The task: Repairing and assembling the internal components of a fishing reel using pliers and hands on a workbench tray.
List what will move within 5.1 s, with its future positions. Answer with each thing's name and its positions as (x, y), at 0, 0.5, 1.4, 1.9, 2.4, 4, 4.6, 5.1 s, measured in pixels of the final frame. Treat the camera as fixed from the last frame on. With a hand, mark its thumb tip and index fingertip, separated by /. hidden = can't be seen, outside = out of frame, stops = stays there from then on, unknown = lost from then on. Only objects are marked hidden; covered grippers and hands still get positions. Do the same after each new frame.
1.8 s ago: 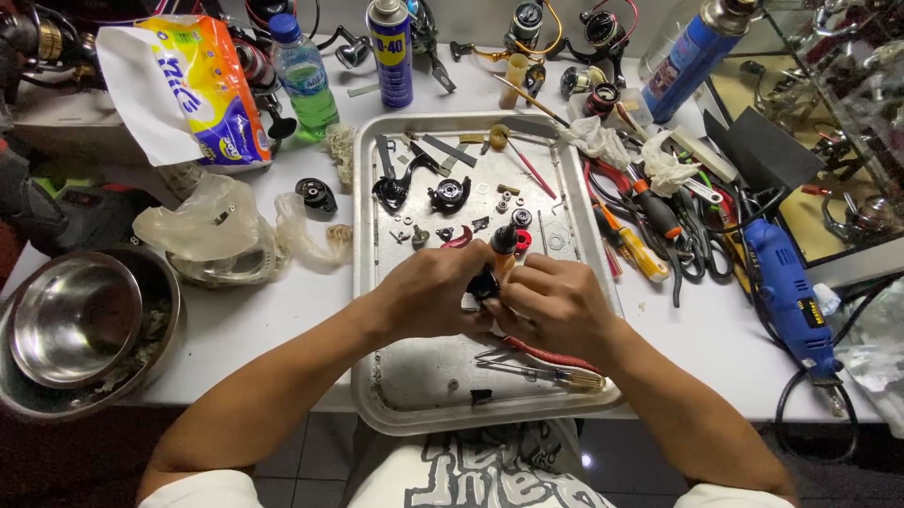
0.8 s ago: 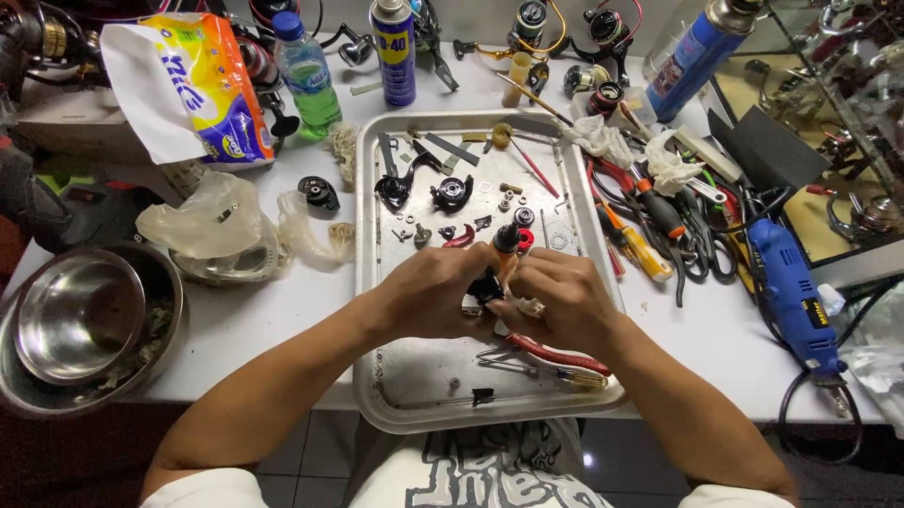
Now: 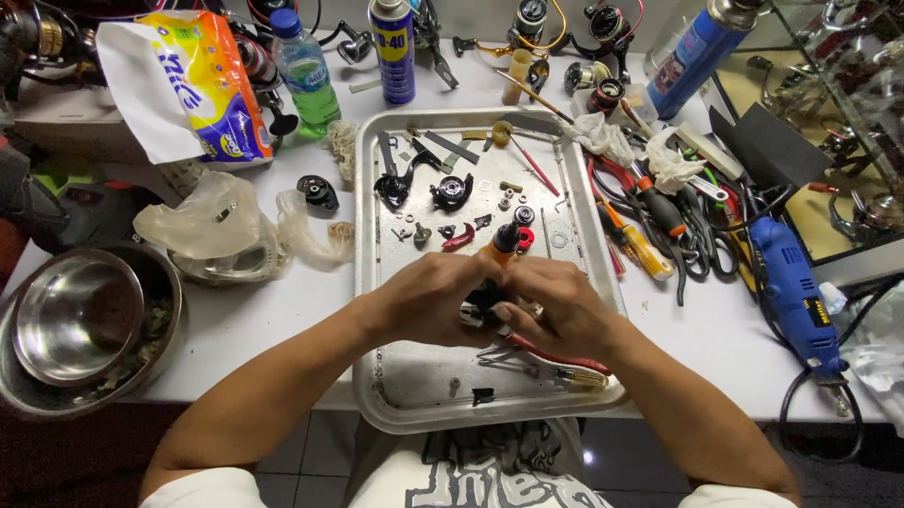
black fishing reel part: (483, 306) (484, 293) (486, 308) (486, 310) (483, 303) (484, 294) (476, 301) (472, 288)
left hand: (499, 333)/(500, 281) (503, 323)/(496, 266) (501, 334)/(501, 280) (500, 338)/(499, 286) (505, 333)/(502, 280) (504, 329)/(497, 271) (491, 331)/(485, 281) (482, 320)/(487, 262)
right hand: (496, 307)/(510, 310) (491, 310)/(518, 308) (514, 293)/(505, 305) (507, 299)/(510, 312) (497, 304)/(508, 303) (494, 306)/(517, 314) (650, 462)/(560, 413) unknown

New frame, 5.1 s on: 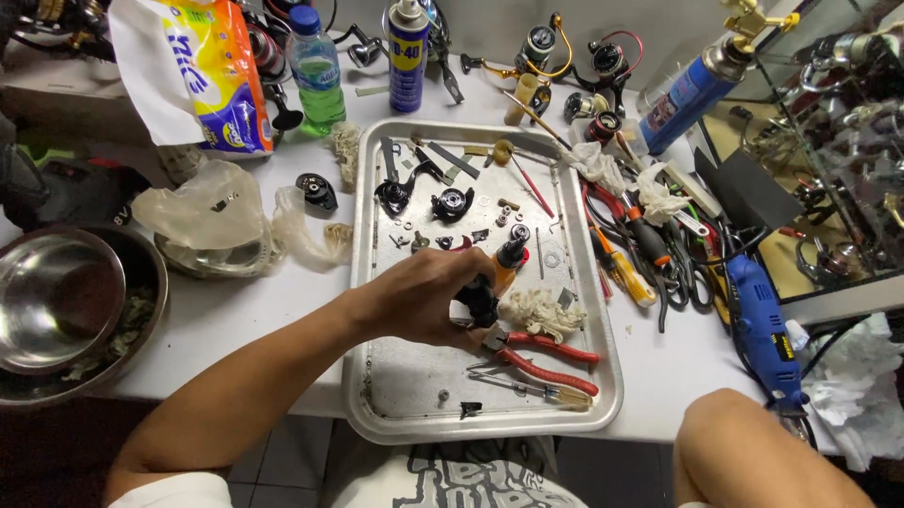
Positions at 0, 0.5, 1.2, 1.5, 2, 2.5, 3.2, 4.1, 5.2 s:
black fishing reel part: (476, 302) (476, 303) (491, 316) (485, 318) (484, 307) (486, 318) (490, 311) (488, 309) (487, 328)
left hand: (483, 335)/(494, 278) (486, 332)/(493, 278) (497, 350)/(506, 299) (499, 352)/(504, 295) (494, 348)/(501, 284) (497, 348)/(501, 296) (498, 348)/(505, 291) (499, 344)/(504, 287) (496, 355)/(505, 303)

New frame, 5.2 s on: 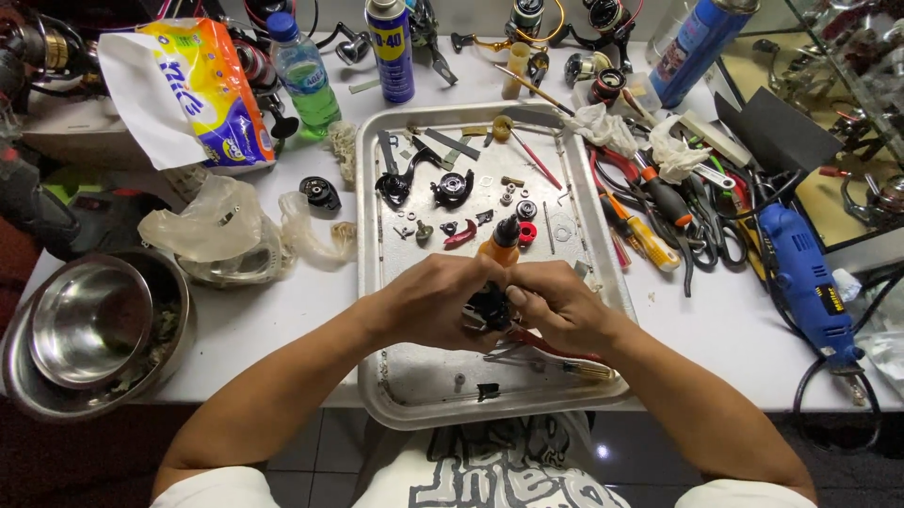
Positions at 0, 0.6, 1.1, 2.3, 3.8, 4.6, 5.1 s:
right hand: (521, 285)/(504, 302) (508, 301)/(503, 308) (494, 303)/(516, 308) (493, 312)/(519, 309) (496, 306)/(511, 306) (512, 303)/(515, 318) (505, 314)/(506, 308)

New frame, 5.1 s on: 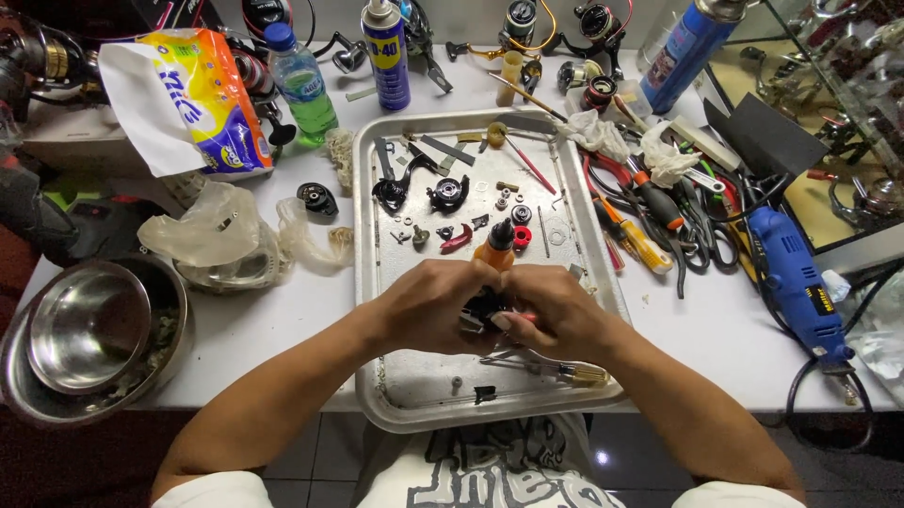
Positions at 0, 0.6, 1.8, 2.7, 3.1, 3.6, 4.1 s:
right hand: (500, 317)/(502, 311) (494, 316)/(520, 315) (490, 311)/(515, 311) (509, 311)/(513, 325) (493, 318)/(517, 319) (489, 318)/(513, 312) (504, 313)/(508, 316)

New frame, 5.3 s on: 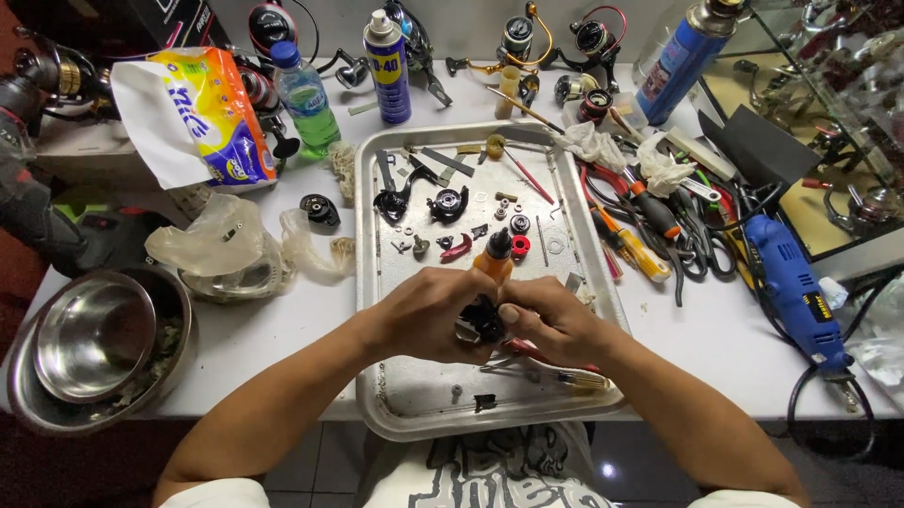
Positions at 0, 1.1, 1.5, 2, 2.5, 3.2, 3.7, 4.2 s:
black fishing reel part: (479, 322) (480, 309) (480, 322) (478, 323) (479, 311) stops
right hand: (507, 308)/(505, 329) (485, 323)/(514, 325) (504, 311)/(498, 327) (500, 316)/(493, 326) (490, 315)/(507, 319) (486, 318)/(506, 315) (487, 314)/(496, 310) (486, 317)/(503, 319)

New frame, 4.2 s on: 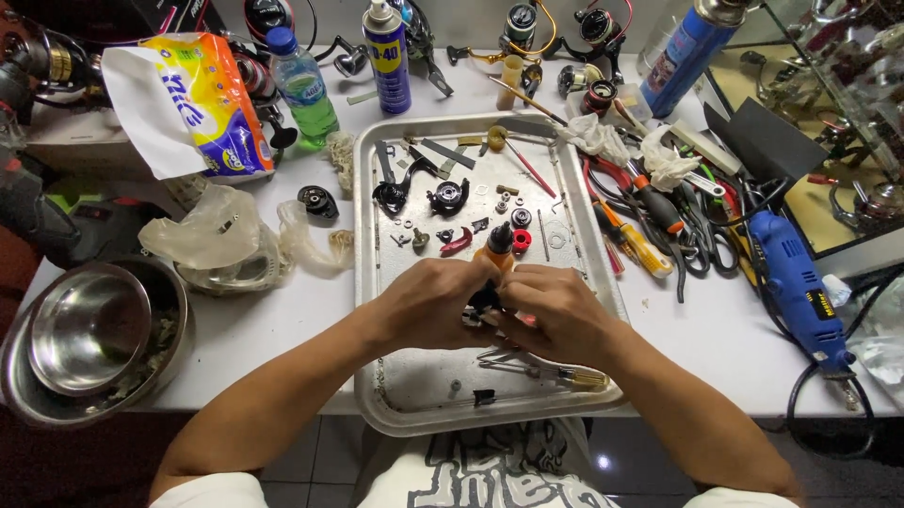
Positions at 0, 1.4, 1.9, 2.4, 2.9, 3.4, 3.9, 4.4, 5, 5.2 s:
right hand: (488, 313)/(505, 315) (505, 310)/(499, 316) (497, 313)/(507, 309) (493, 311)/(512, 314) (493, 306)/(500, 305) (504, 304)/(494, 313) (495, 316)/(503, 312) (495, 315)/(505, 315) (488, 316)/(505, 309) (487, 316)/(504, 312)

